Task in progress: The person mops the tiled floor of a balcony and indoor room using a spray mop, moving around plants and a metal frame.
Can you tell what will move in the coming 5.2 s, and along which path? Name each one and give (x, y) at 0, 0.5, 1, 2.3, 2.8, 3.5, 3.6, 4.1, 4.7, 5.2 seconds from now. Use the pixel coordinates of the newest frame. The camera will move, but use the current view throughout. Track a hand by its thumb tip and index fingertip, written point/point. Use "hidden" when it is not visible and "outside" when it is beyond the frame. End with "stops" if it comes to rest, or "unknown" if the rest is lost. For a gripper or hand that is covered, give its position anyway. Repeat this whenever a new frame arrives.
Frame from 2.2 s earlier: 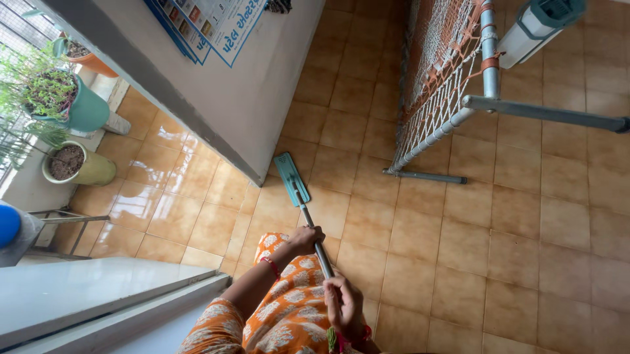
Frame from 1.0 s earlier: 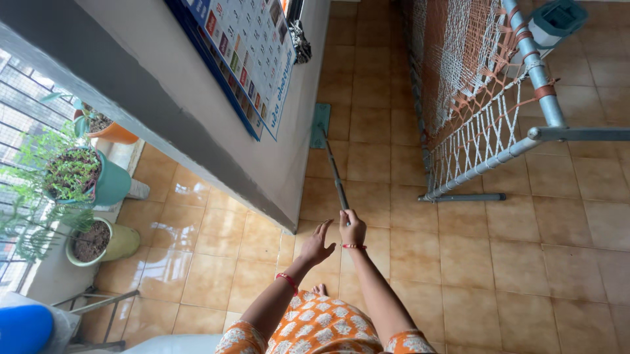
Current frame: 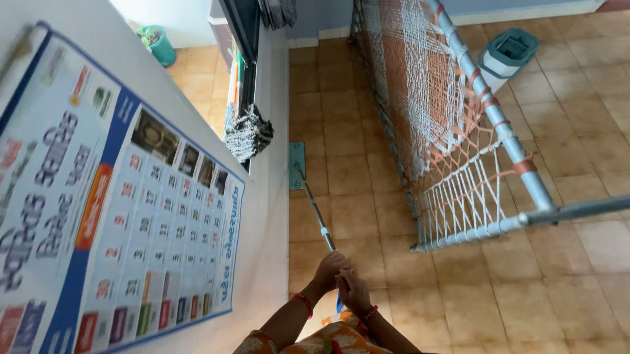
flat mop with teal head and metal handle: (316, 209) (324, 110) (304, 58) (325, 17) (331, 19) (354, 19) (351, 22) (345, 22) (333, 16) (329, 28)
left hand: (349, 273)/(348, 268) (334, 188)/(325, 170) (323, 120)/(318, 111) (331, 41)/(333, 49) (341, 48)/(342, 49) (362, 53)/(360, 56) (360, 49)/(359, 52) (352, 43)/(352, 45) (346, 38)/(347, 38) (339, 51)/(335, 54)
right hand: (337, 276)/(339, 273) (338, 140)/(338, 143) (313, 76)/(314, 80) (329, 38)/(334, 43) (344, 36)/(348, 42) (366, 31)/(368, 21) (371, 44)/(373, 36) (371, 61)/(363, 54) (355, 44)/(351, 40) (341, 58)/(338, 55)

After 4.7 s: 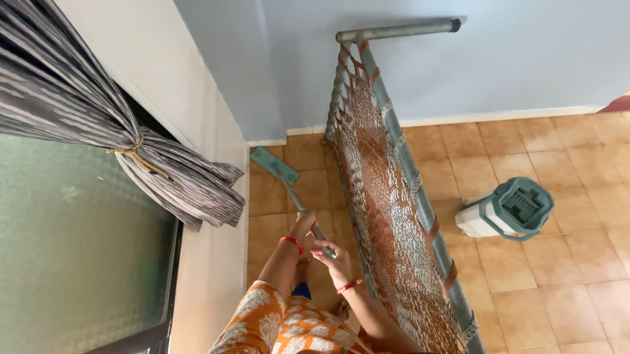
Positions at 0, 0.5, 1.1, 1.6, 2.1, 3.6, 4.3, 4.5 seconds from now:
flat mop with teal head and metal handle: (294, 198) (289, 211) (285, 210) (296, 208) (291, 202) (325, 209) (330, 224) (333, 240)
left hand: (312, 213)/(313, 214) (302, 232)/(297, 232) (302, 226)/(300, 227) (308, 231)/(304, 229) (306, 225)/(303, 224) (346, 240)/(328, 227) (350, 277)/(344, 259) (361, 294)/(360, 285)
right hand: (316, 258)/(312, 246) (296, 280)/(295, 259) (308, 261)/(305, 260) (298, 260)/(298, 263) (297, 256)/(298, 253) (341, 270)/(341, 258) (348, 285)/(347, 282) (362, 306)/(356, 312)

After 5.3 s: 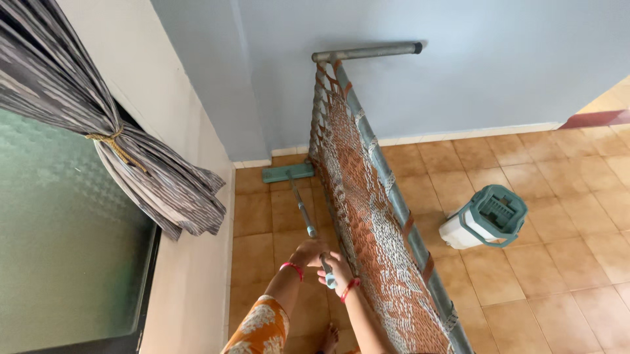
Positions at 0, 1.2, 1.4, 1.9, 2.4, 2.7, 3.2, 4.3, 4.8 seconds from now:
flat mop with teal head and metal handle: (304, 213) (289, 211) (291, 189) (303, 186) (284, 200) (299, 200) (303, 181) (315, 257) (302, 214)
left hand: (327, 259)/(326, 254) (299, 270)/(304, 255) (294, 254)/(294, 231) (293, 257)/(292, 239) (294, 254)/(286, 237) (283, 253)/(277, 232) (245, 286)/(240, 270) (337, 341)/(340, 335) (322, 269)/(326, 260)
right hand: (322, 257)/(321, 257) (283, 271)/(289, 280) (293, 231)/(296, 237) (308, 228)/(311, 231) (291, 241)/(294, 240) (311, 223)/(312, 227) (302, 203)/(304, 209) (327, 347)/(331, 338) (322, 258)/(322, 262)

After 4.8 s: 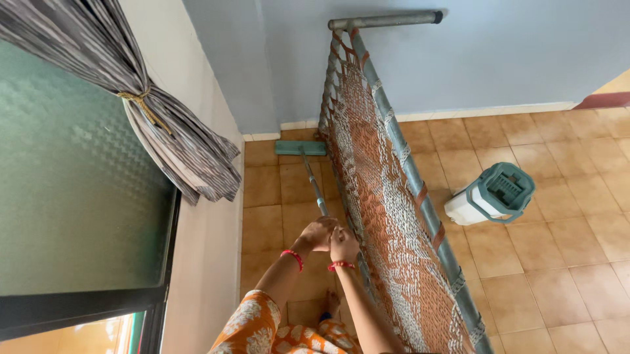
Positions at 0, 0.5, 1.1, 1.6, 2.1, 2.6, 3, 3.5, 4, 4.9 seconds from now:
flat mop with teal head and metal handle: (315, 186) (309, 189) (301, 211) (300, 169) (285, 223) (302, 352) outside (285, 245) (282, 174) (337, 339)
left hand: (337, 240)/(340, 231) (335, 232)/(333, 227) (338, 276)/(333, 271) (325, 214)/(323, 211) (319, 260)/(313, 263) outside outside (304, 300)/(300, 284) (301, 216)/(295, 194) outside
right hand: (337, 229)/(336, 233) (328, 220)/(330, 222) (326, 269)/(333, 283) (316, 199)/(318, 209) (293, 263)/(298, 268) outside outside (278, 331)/(289, 337) (276, 227)/(284, 234) outside

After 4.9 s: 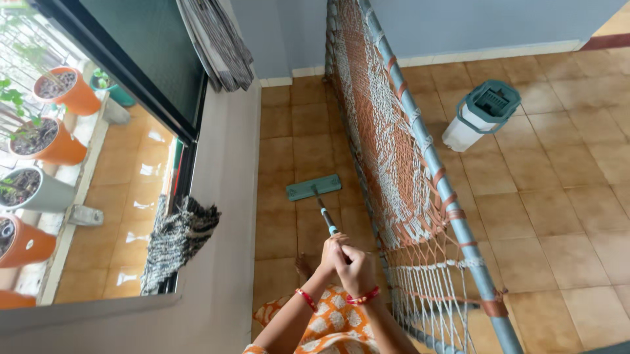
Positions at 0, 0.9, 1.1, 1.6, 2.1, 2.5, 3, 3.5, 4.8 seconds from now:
flat mop with teal head and metal handle: (326, 215) (313, 232) (299, 200) (287, 244) (267, 353) outside outside outside (325, 255)
left hand: (353, 249)/(348, 246) (345, 282)/(342, 276) (323, 247)/(322, 240) (329, 268)/(322, 265) (331, 335)/(319, 334) outside outside outside outside
right hand: (337, 245)/(342, 255) (359, 289)/(359, 300) (325, 250)/(330, 263) (322, 265)/(324, 283) (304, 353)/outside outside outside outside (331, 288)/(328, 290)

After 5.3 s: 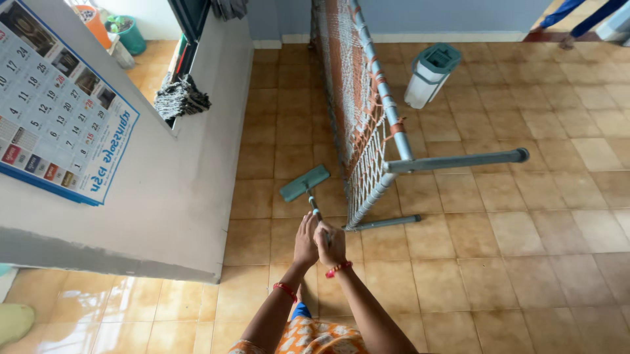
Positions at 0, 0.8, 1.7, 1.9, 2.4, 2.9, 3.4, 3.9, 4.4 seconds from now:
flat mop with teal head and metal handle: (313, 204) outside outside outside outside outside (604, 303) outside (595, 161)
left hand: (324, 239)/(314, 218) (377, 349)/(372, 341) outside/(346, 346) outside/(349, 349) outside/(386, 345) (495, 351)/(480, 347) (567, 304)/(552, 300) (598, 231)/(583, 225) (514, 188)/(503, 172)
right hand: (319, 228)/(319, 237) outside outside outside outside outside outside outside outside

